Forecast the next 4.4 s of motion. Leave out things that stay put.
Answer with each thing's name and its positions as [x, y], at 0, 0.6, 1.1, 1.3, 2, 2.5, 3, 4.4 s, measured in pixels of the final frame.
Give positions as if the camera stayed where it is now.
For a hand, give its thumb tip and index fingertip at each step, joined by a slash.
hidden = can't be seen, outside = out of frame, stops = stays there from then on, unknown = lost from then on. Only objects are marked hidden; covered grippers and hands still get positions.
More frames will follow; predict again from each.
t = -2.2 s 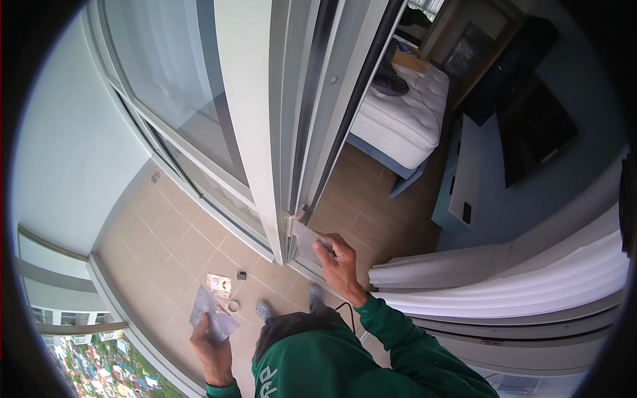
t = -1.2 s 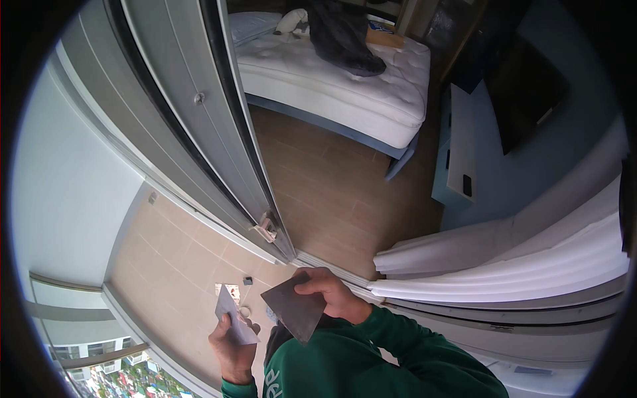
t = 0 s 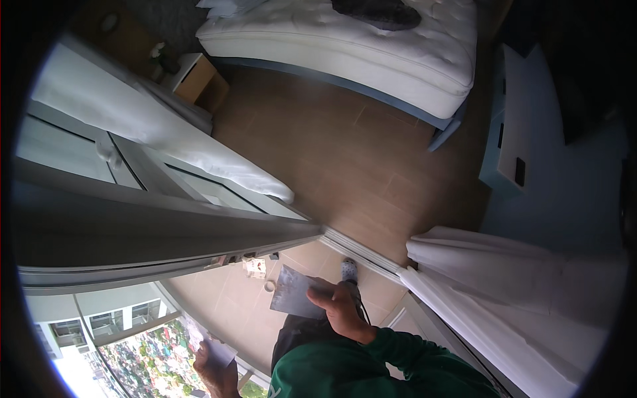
metal putty scraper blade: [210, 344] [247, 311] [212, 321] [214, 333] [210, 342] [217, 327] [226, 321] [218, 336]
metal putty scraper blade: [300, 294] [281, 306] [290, 303] [277, 297] [269, 285] [284, 300] [269, 327] [267, 276]
left hand: [199, 342]/[208, 333] [240, 311]/[244, 304] [217, 327]/[215, 319] [222, 337]/[216, 327] [199, 343]/[208, 334] [214, 333]/[213, 326] [224, 327]/[223, 320] [213, 338]/[213, 332]
right hand: [309, 291]/[300, 284] [281, 313]/[271, 302] [294, 306]/[289, 297] [281, 295]/[275, 278] [272, 279]/[268, 246] [286, 293]/[280, 284] [272, 320]/[267, 308] [282, 289]/[273, 274]

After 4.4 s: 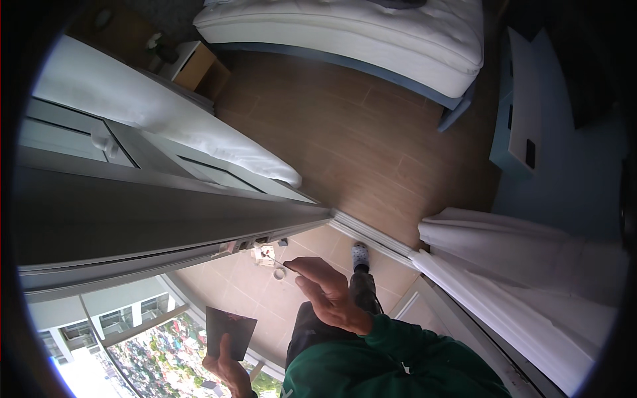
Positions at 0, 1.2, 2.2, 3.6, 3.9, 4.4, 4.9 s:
metal putty scraper blade: [229, 333] [235, 330] [239, 312] [225, 341] [229, 338] [231, 336] [233, 333]
metal putty scraper blade: [283, 265] [264, 247] [276, 310] [270, 261] [263, 250] [261, 248] [257, 246]
left hand: [224, 336]/[223, 330] [229, 333]/[229, 326] [231, 317]/[235, 306] [223, 342]/[220, 333] [227, 340]/[227, 333] [230, 337]/[228, 329] [231, 335]/[229, 328]
right hand: [299, 279]/[289, 262] [276, 262]/[260, 245] [282, 319]/[268, 304] [285, 277]/[272, 259] [279, 270]/[265, 253] [274, 264]/[259, 246] [274, 263]/[257, 247]

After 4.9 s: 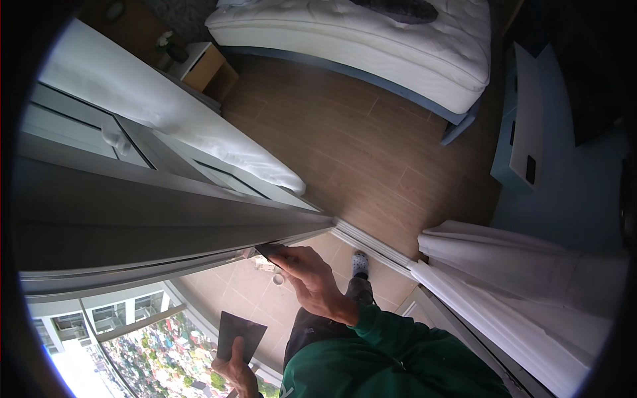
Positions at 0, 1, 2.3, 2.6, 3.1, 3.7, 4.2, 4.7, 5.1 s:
metal putty scraper blade: [241, 337] [249, 311] [239, 343] [239, 344] [241, 342] [258, 314] [242, 315] [258, 319] [235, 342]
metal putty scraper blade: [271, 254] [300, 313] [281, 257] [282, 254] [279, 252] [298, 311] [309, 309] [294, 325] [286, 261]
left hand: [239, 339]/[237, 332] [242, 314]/[248, 308] [238, 344]/[234, 338] [238, 344]/[235, 338] [238, 342]/[237, 341] [250, 320]/[256, 310] [238, 319]/[238, 310] [261, 327]/[259, 322] [233, 343]/[229, 336]
right hand: [285, 271]/[271, 255] [312, 322]/[296, 313] [294, 275]/[285, 260] [292, 270]/[283, 255] [291, 269]/[277, 252] [301, 315]/[290, 301] [320, 319]/[309, 306] [303, 317]/[294, 306] [300, 280]/[290, 264]

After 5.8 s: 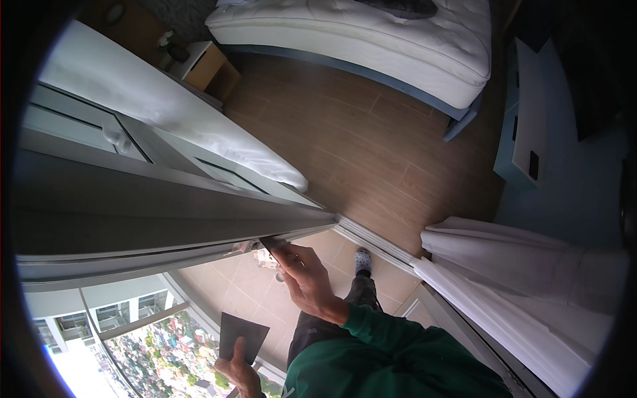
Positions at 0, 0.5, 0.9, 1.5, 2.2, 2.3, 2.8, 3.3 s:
metal putty scraper blade: [242, 338] [244, 329] [244, 314] [230, 334] [234, 334] [234, 334] [236, 335] [246, 322]
metal putty scraper blade: [276, 248] [286, 263] [300, 318] [285, 250] [277, 242] [275, 241] [266, 244] [265, 328]
left hand: [239, 339]/[236, 335] [242, 332]/[240, 323] [238, 320]/[241, 303] [223, 339]/[226, 325] [221, 340]/[227, 327] [221, 340]/[228, 326] [224, 340]/[230, 328] [232, 325]/[240, 310]
right hand: [285, 266]/[274, 250] [303, 280]/[288, 266] [320, 331]/[296, 321] [294, 256]/[288, 245] [281, 249]/[279, 241] [279, 249]/[277, 240] [273, 250]/[269, 239] [292, 342]/[272, 330]

